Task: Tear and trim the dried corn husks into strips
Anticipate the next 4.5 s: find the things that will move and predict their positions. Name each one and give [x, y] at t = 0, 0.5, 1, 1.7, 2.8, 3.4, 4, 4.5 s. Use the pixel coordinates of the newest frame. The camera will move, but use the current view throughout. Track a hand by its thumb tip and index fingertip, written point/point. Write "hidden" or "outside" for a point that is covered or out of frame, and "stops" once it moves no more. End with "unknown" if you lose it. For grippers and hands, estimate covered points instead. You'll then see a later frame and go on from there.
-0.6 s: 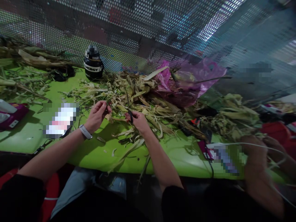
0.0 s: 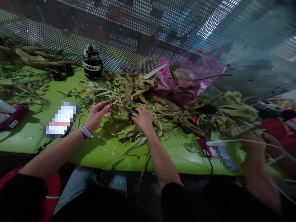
small narrow corn husk piece: [109, 113] [113, 113] [121, 117] [117, 113] [119, 112] [118, 113] [118, 113] [117, 111]
left hand: [110, 106]/[110, 102] [116, 111]/[116, 107] [121, 120]/[121, 116] [117, 112]/[116, 109] [115, 113]/[117, 109] [116, 115]/[116, 112] [117, 116]/[116, 112] [114, 115]/[116, 114]
right hand: [131, 116]/[134, 111] [132, 109]/[133, 107] [123, 106]/[124, 111] [118, 110]/[121, 116] [123, 114]/[122, 114] [121, 114]/[120, 113] [120, 113]/[121, 113] [120, 107]/[124, 111]

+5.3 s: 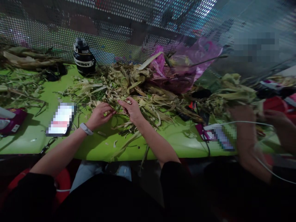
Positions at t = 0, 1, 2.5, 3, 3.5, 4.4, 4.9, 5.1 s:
left hand: [116, 113]/[114, 115] [107, 103]/[106, 104] [113, 110]/[114, 104] [115, 112]/[114, 102] [115, 111]/[112, 100] [113, 110]/[112, 102] [112, 108]/[109, 101] [106, 99]/[109, 101]
right hand: [117, 101]/[126, 102] [115, 103]/[121, 105] [117, 101]/[122, 105] [118, 100]/[123, 106] [116, 102]/[121, 106] unknown

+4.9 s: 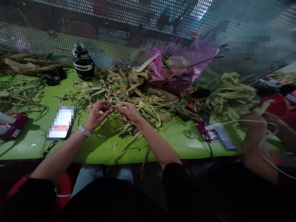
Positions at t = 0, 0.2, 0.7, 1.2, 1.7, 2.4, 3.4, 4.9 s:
small narrow corn husk piece: [113, 109] [111, 110] [111, 110] [109, 115] [109, 109] [107, 115] [101, 114] [98, 107]
left hand: [112, 110]/[109, 103] [105, 102]/[108, 103] [111, 109]/[109, 107] [109, 106]/[106, 111] [109, 105]/[105, 110] [108, 107]/[106, 102] [97, 103]/[95, 101] [114, 114]/[115, 112]
right hand: [115, 108]/[119, 110] [114, 110]/[118, 113] [112, 109]/[117, 116] [109, 117]/[114, 119] [114, 108]/[119, 109] [112, 115]/[114, 116] [110, 110]/[113, 110] [136, 117]/[137, 114]

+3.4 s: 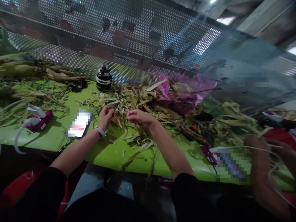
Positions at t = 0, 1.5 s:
small narrow corn husk piece: [116, 120] [114, 113]
left hand: [114, 109]/[113, 108] [127, 122]/[128, 120]
right hand: [127, 117]/[129, 118] [146, 128]/[146, 126]

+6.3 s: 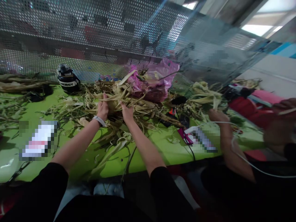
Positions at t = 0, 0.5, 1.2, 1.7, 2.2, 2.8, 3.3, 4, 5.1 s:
bunch of dried corn husks: [115, 101] [119, 104] [115, 106] [113, 105] [109, 102] [106, 102] [112, 104] [112, 103] [105, 105]
wide pale corn husk leaf: hidden hidden hidden hidden hidden hidden [128, 101] [120, 101] [114, 102]
right hand: [120, 102]/[122, 100] [129, 100]/[132, 97] [122, 98]/[121, 96] [117, 97]/[117, 97] unknown

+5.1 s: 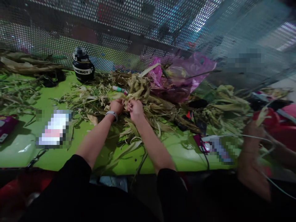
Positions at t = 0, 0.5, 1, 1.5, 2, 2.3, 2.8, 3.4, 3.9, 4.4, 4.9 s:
bunch of dried corn husks: [121, 99] [127, 81] [111, 83] stops
wide pale corn husk leaf: [134, 97] [149, 92] [133, 103] [116, 119] [112, 128] [112, 130] [120, 120] [119, 122] [117, 123] stops
left hand: [123, 99]/[122, 104] [115, 77]/[114, 77] unknown
right hand: [128, 100]/[130, 105] [152, 84]/[147, 85] [133, 93]/[136, 95] [117, 114]/[122, 116] [109, 125]/[116, 126] [109, 126]/[115, 126] [119, 114]/[123, 116] [121, 113]/[124, 115] [117, 121]/[121, 120] [116, 123]/[122, 121] [115, 124]/[116, 122]

